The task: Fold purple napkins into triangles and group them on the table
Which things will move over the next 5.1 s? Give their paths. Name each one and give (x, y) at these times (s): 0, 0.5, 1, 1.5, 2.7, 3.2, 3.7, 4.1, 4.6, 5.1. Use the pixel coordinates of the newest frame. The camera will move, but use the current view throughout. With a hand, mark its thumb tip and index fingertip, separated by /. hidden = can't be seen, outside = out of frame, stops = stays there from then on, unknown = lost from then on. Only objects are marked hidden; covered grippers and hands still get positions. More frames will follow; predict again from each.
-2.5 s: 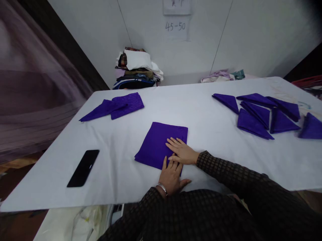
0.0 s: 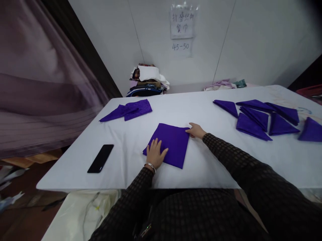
purple cloth napkin: (169, 144) (181, 130) stops
left hand: (166, 149)/(162, 141) (173, 145)/(168, 137) (163, 140)/(166, 136) (165, 141)/(167, 141) (182, 141)/(181, 133) (174, 139)/(169, 132) (178, 135)/(175, 128) (182, 138)/(177, 130) stops
right hand: (185, 130)/(189, 123) (192, 115)/(195, 109) (190, 144)/(186, 140) (196, 145)/(192, 145) (179, 150)/(182, 138) (185, 154)/(187, 141) (186, 153)/(188, 141) (186, 149)/(187, 138) (185, 122)/(189, 117) (186, 118)/(190, 114)

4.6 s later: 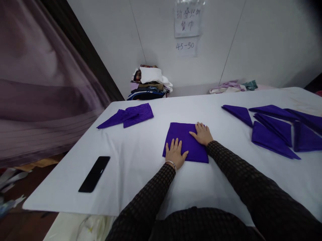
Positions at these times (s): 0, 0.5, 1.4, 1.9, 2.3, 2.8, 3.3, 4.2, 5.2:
left hand: (188, 152)/(182, 141) (186, 151)/(181, 142) (173, 127)/(172, 128) (195, 154)/(191, 141) (195, 156)/(191, 143) (196, 156)/(192, 143) (191, 155)/(190, 142) (186, 146)/(183, 137) (190, 147)/(185, 136)
right hand: (190, 131)/(195, 125) (192, 127)/(196, 121) (186, 144)/(190, 133) (189, 142)/(190, 132) (189, 133)/(191, 124) (197, 117)/(198, 115) (186, 153)/(186, 141) (186, 155)/(186, 143) (202, 155)/(201, 142)

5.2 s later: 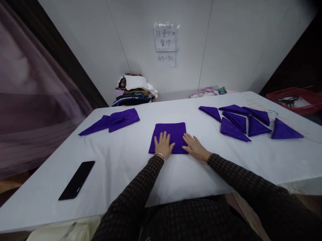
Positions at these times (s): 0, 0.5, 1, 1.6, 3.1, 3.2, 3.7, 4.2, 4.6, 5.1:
right hand: (182, 147)/(182, 137) (173, 131)/(176, 124) (177, 120)/(178, 117) (180, 158)/(177, 146) (183, 157)/(180, 152) (182, 161)/(179, 151) (182, 163)/(178, 154) stops

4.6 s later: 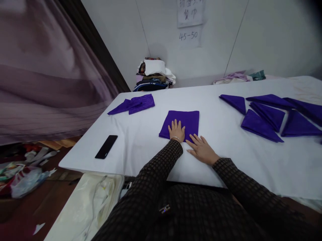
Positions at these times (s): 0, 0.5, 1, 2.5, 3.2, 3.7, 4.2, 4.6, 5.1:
purple cloth napkin: (181, 125) (181, 125) (181, 125) (181, 129) (188, 134) (188, 135) (186, 134) (185, 136) (183, 134)
left hand: (184, 127)/(180, 122) (165, 129)/(159, 125) (172, 129)/(168, 122) (179, 149)/(183, 148) (191, 146)/(192, 142) (178, 119)/(176, 114) (175, 117)/(175, 117) (169, 121)/(168, 120) (195, 157)/(196, 147)

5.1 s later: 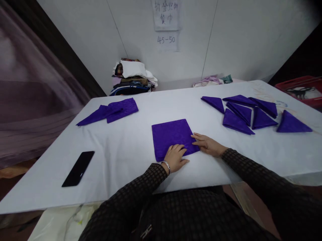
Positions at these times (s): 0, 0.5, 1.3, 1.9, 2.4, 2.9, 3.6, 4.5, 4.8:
purple cloth napkin: (174, 139) (175, 140) (178, 146) (176, 144) (175, 142) (175, 142) (177, 141) stops
left hand: (188, 160)/(188, 150) (190, 155)/(191, 149) (178, 158)/(176, 152) (165, 154)/(162, 145) (160, 153)/(157, 145) (160, 153)/(157, 147) (180, 139)/(173, 129) (179, 139)/(173, 130) unknown
right hand: (199, 147)/(191, 145) (198, 148)/(193, 149) (183, 137)/(180, 138) (173, 130)/(173, 132) (171, 129)/(173, 130) (171, 130)/(173, 130) (174, 128)/(173, 127) (199, 136)/(199, 135) (199, 138)/(200, 139)

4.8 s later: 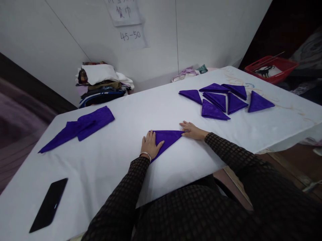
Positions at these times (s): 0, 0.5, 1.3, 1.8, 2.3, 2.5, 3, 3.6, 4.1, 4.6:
right hand: (182, 135)/(183, 135) (183, 133)/(184, 134) (184, 132)/(185, 135) (174, 133)/(172, 128) (162, 144)/(165, 132) (170, 143)/(171, 130) (192, 131)/(189, 125) (186, 132)/(184, 133) (170, 134)/(169, 128) (164, 140)/(165, 130)

